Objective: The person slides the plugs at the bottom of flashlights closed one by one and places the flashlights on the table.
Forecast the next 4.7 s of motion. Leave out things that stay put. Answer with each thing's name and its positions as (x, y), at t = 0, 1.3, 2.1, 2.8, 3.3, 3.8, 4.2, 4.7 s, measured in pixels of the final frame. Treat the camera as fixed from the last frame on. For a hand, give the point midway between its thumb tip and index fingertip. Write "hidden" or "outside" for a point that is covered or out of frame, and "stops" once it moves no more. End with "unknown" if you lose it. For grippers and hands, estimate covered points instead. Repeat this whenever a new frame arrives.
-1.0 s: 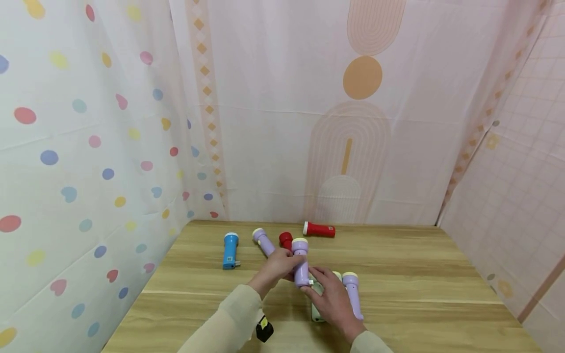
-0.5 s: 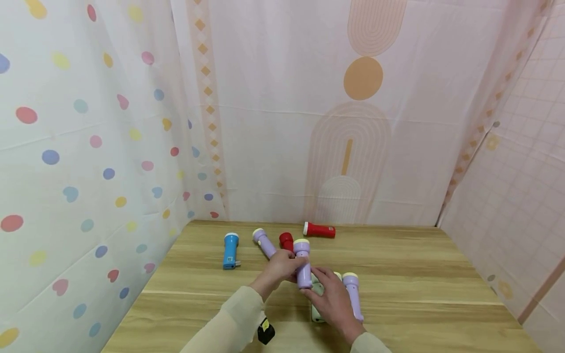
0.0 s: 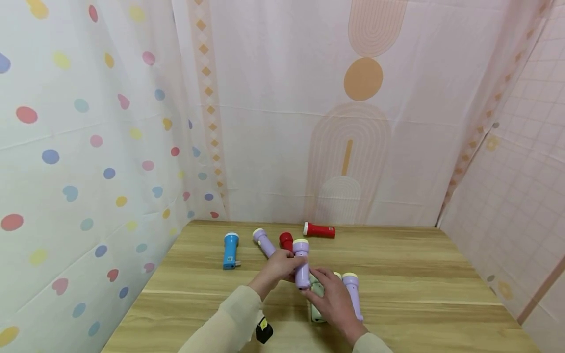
purple flashlight: (302, 265) (297, 282) (299, 293) stops
left hand: (290, 261) (287, 278) (289, 286) (289, 289) (289, 286) (285, 282) (282, 281) (282, 286)
right hand: (294, 277) (306, 289) (305, 291) (305, 291) (305, 291) (308, 289) stops

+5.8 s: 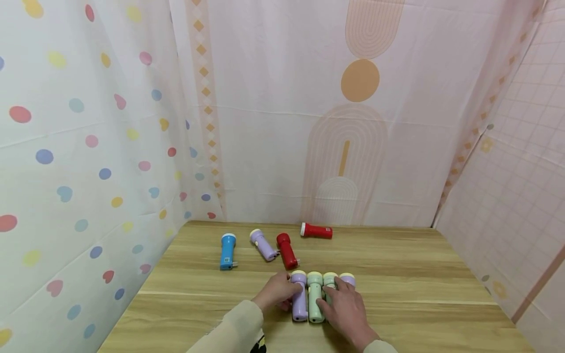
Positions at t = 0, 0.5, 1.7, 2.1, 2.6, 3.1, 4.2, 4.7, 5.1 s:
left hand: (284, 286) (278, 278) (240, 247) (224, 242) (207, 239) (205, 246) (215, 247) unknown

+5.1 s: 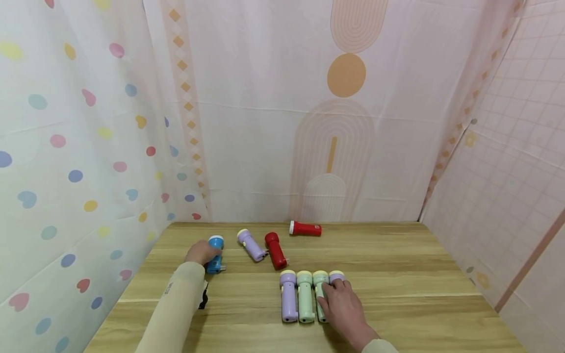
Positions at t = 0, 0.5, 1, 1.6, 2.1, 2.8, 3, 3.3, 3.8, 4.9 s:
blue flashlight: (214, 255) (213, 259) (216, 260) (229, 257) (240, 258) (248, 260) (252, 260) (255, 262) (259, 265) (268, 267)
left hand: (202, 251) (202, 257) (205, 257) (218, 256) (229, 257) (238, 258) (243, 258) (244, 259) (248, 262) (257, 262)

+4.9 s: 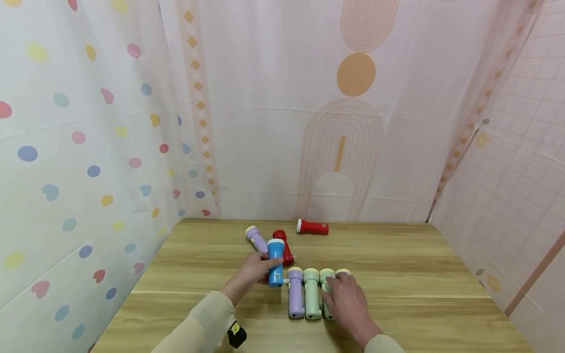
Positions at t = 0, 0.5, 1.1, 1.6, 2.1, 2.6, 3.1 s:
blue flashlight: (275, 263) (281, 261) (289, 261) stops
left hand: (265, 259) (271, 256) (279, 258) stops
right hand: (310, 284) (296, 278) (284, 275) stops

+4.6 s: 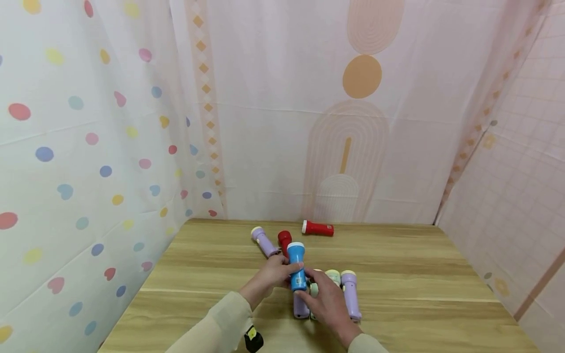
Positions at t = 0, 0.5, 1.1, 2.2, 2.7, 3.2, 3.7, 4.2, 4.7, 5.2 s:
blue flashlight: (298, 267) (295, 266) (291, 266) (287, 269) (285, 274) (282, 278) (283, 282) (283, 285) (280, 289) (281, 291)
left hand: (286, 265) (285, 264) (282, 262) (277, 265) (275, 270) (274, 275) (274, 279) (273, 281) (270, 286) (271, 288)
right hand: (287, 278) (286, 279) (288, 280) (310, 284) (312, 287) (314, 289) stops

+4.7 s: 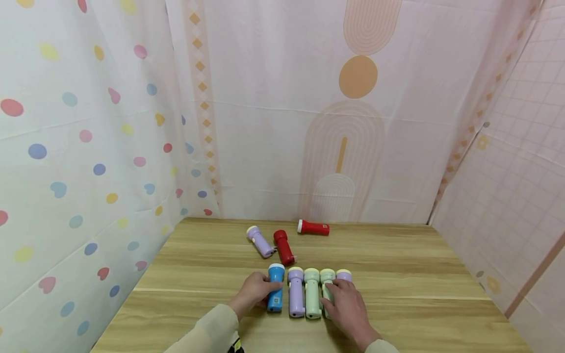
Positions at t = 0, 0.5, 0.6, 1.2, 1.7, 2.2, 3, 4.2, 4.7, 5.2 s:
left hand: (266, 285) (266, 287) (267, 287) (267, 286) (263, 284) (263, 283) (257, 278) (258, 269) (258, 264) (257, 256)

